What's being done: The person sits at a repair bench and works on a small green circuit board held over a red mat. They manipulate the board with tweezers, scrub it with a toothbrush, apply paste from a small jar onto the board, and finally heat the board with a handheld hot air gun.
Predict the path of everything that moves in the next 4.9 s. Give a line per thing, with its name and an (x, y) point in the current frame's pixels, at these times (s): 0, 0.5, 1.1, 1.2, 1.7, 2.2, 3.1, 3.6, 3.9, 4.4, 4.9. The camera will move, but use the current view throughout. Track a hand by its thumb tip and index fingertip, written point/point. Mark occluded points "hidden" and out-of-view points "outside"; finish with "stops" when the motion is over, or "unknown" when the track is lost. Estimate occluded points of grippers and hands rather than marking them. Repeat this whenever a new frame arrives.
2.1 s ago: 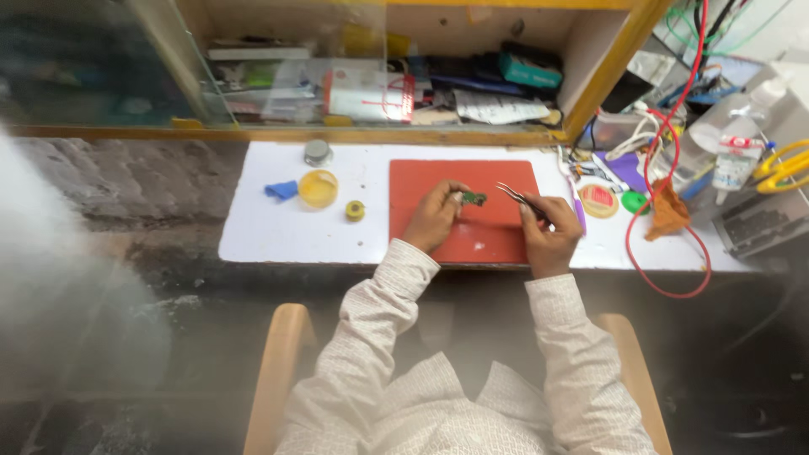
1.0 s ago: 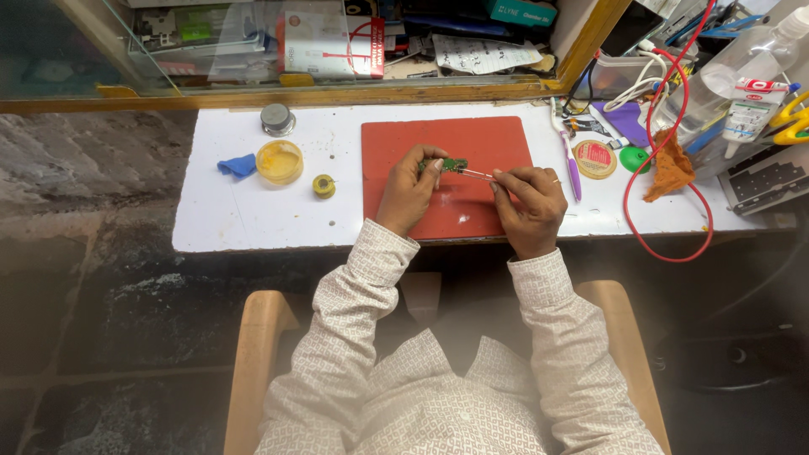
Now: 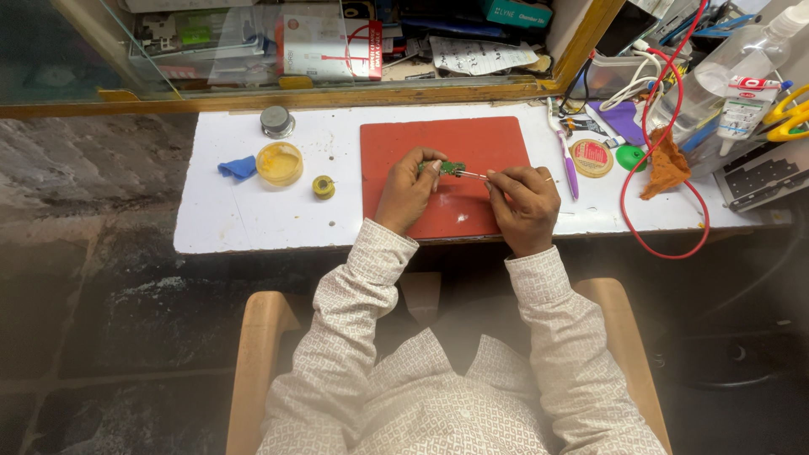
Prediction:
metal tweezers: (484, 177) (501, 170) (475, 176) stops
left hand: (438, 163)/(445, 163) (437, 157)/(435, 156) (433, 158)/(435, 160) (434, 159)/(437, 160) (434, 159)/(436, 161) (433, 160)/(435, 163) (430, 155)/(433, 152) (422, 144)/(431, 157) (423, 140)/(429, 157) (421, 140)/(429, 158) (429, 152)/(431, 149)
right hand: (490, 182)/(492, 173) (506, 176)/(512, 163) (481, 182)/(488, 172) stops

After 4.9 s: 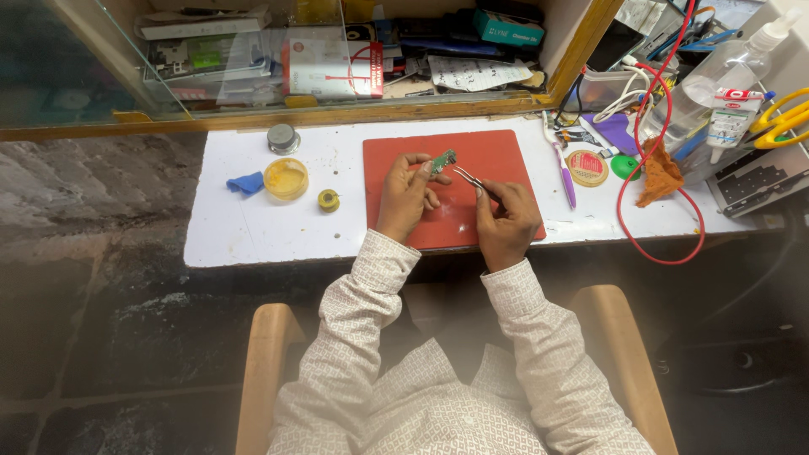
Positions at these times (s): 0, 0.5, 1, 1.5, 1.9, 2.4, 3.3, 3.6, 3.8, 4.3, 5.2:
small green circuit board: (441, 162) (444, 161) (446, 163) (447, 166) (447, 165) (445, 164) (448, 180) (441, 171) stops
left hand: (427, 163)/(429, 160) (429, 163)/(429, 168) (430, 165)/(429, 171) (430, 163)/(432, 171) (428, 162)/(436, 169) (438, 172)/(440, 173) (436, 172)/(442, 177) (427, 163)/(434, 167) stops

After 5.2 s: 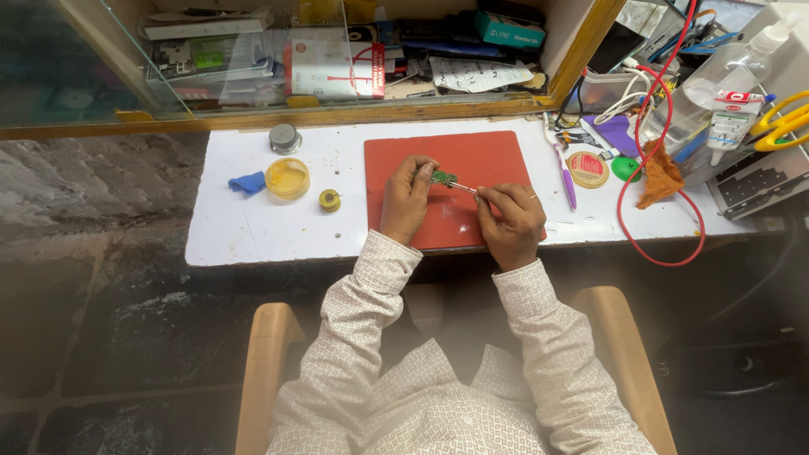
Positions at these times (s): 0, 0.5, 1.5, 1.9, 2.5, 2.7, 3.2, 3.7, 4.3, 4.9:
metal tweezers: (474, 191) (473, 189) (473, 189) (473, 190) (472, 189) (473, 189) (473, 192) (474, 187) (480, 180) (506, 166)
right hand: (481, 196)/(482, 190) (480, 195)/(481, 189) (480, 194)/(481, 188) (480, 196)/(480, 189) (479, 197)/(479, 190) (480, 197)/(481, 190) (480, 198)/(481, 191) (483, 195)/(485, 187) (487, 187)/(490, 178) (511, 180)/(514, 161)

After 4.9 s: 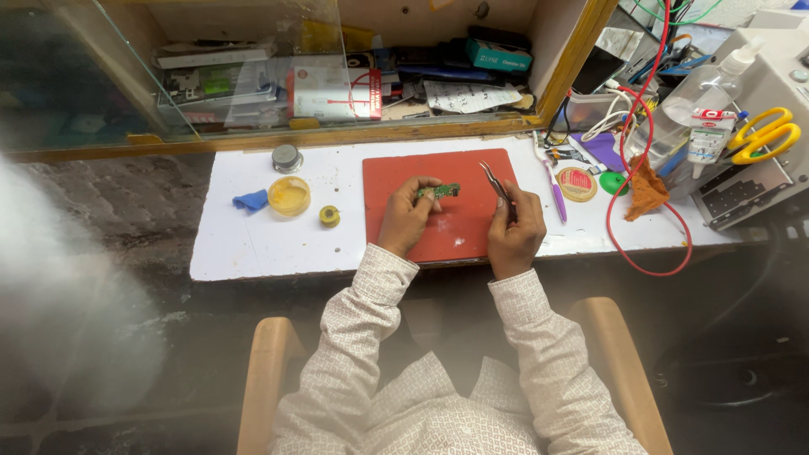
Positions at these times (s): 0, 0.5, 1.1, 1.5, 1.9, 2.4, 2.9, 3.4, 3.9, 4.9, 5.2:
small green circuit board: (440, 191) (446, 192) (454, 209) (459, 209) (460, 209) (458, 210) (461, 208) (460, 207) (458, 218) stops
metal tweezers: (498, 187) (523, 182) (540, 187) stops
purple and white toothbrush: (554, 185) (554, 185) (559, 183) (564, 234) (475, 272) (466, 269) (455, 267) (455, 267) (451, 262) stops
left hand: (429, 193)/(439, 186) (436, 195)/(444, 187) (445, 216)/(443, 204) (454, 231)/(453, 213) (449, 232)/(454, 214) (446, 234)/(453, 212) (445, 233)/(452, 211) (446, 232)/(452, 208) (445, 233)/(450, 217) (452, 224)/(454, 217) (449, 225)/(459, 215)
right hand: (504, 199)/(506, 181) (523, 186)/(526, 183) (559, 192)/(572, 185) (569, 235)/(577, 219) (501, 292)/(502, 265) (496, 290)/(491, 259) (494, 304)/(489, 267) (498, 295)/(493, 261) (492, 297)/(487, 263) (493, 288)/(487, 255) (491, 275)/(484, 243)

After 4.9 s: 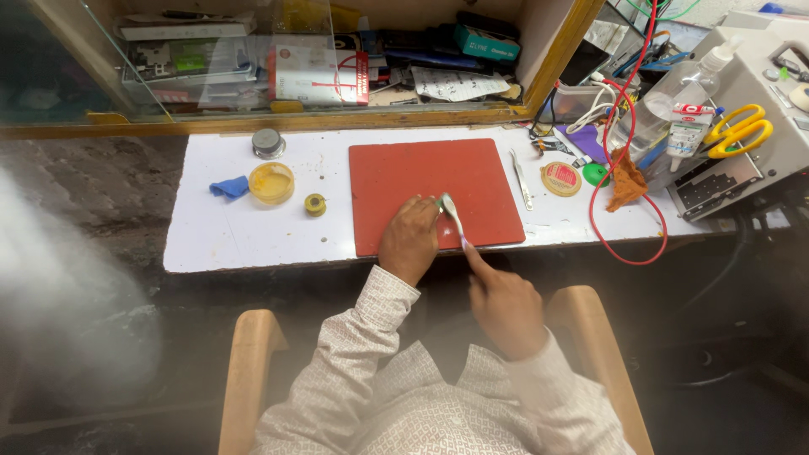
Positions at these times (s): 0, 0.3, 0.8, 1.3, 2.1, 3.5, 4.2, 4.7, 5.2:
purple and white toothbrush: (463, 240) (462, 234) (475, 239) (480, 253) (476, 252) (453, 252) (447, 257) (479, 238) (471, 236)
left hand: (432, 217)/(434, 209) (429, 218)/(439, 208) (428, 219)/(439, 209) (427, 217)/(437, 209) (425, 216)/(438, 208) (427, 232)/(426, 209) (417, 233)/(417, 197) (422, 232)/(426, 214) (424, 225)/(425, 213)
right hand: (474, 281)/(468, 247) (472, 268)/(465, 235) (489, 273)/(482, 242) (491, 289)/(486, 258) (488, 288)/(480, 253) (462, 292)/(456, 258) (460, 298)/(452, 262) (485, 275)/(483, 242) (478, 276)/(476, 243)

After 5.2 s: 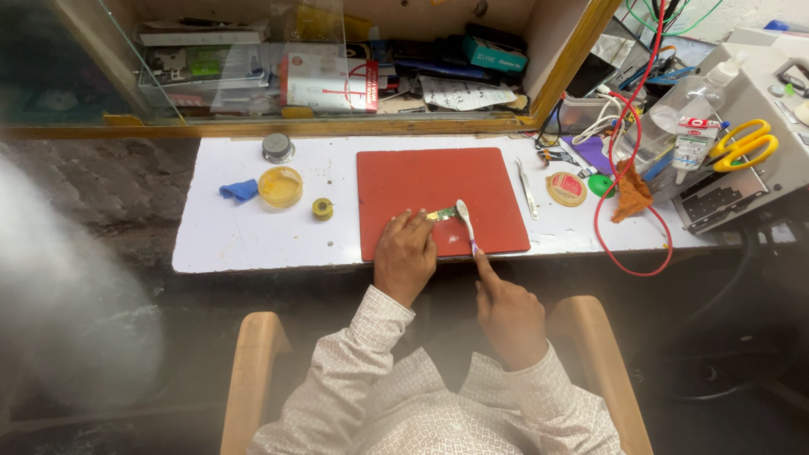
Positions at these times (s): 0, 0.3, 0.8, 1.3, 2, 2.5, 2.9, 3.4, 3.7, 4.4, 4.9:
purple and white toothbrush: (474, 245) (474, 245) (478, 242) (459, 244) (476, 243) (491, 238) (520, 247) (503, 251) (491, 247) (475, 240) (460, 247)
left hand: (428, 234)/(429, 222) (435, 220)/(433, 215) (427, 223)/(435, 218) (428, 221)/(436, 215) (429, 221)/(433, 217) (429, 223)/(434, 214) (422, 215)/(433, 205) (434, 212)/(428, 204) (435, 218)/(431, 212) stops
right hand: (480, 285)/(479, 252) (481, 284)/(479, 250) (480, 278)/(479, 244) (472, 280)/(469, 246) (479, 280)/(474, 249) (501, 274)/(505, 245) (523, 278)/(529, 251) (510, 280)/(516, 252) (498, 276)/(500, 245) (481, 273)/(480, 244) (469, 278)/(466, 249)

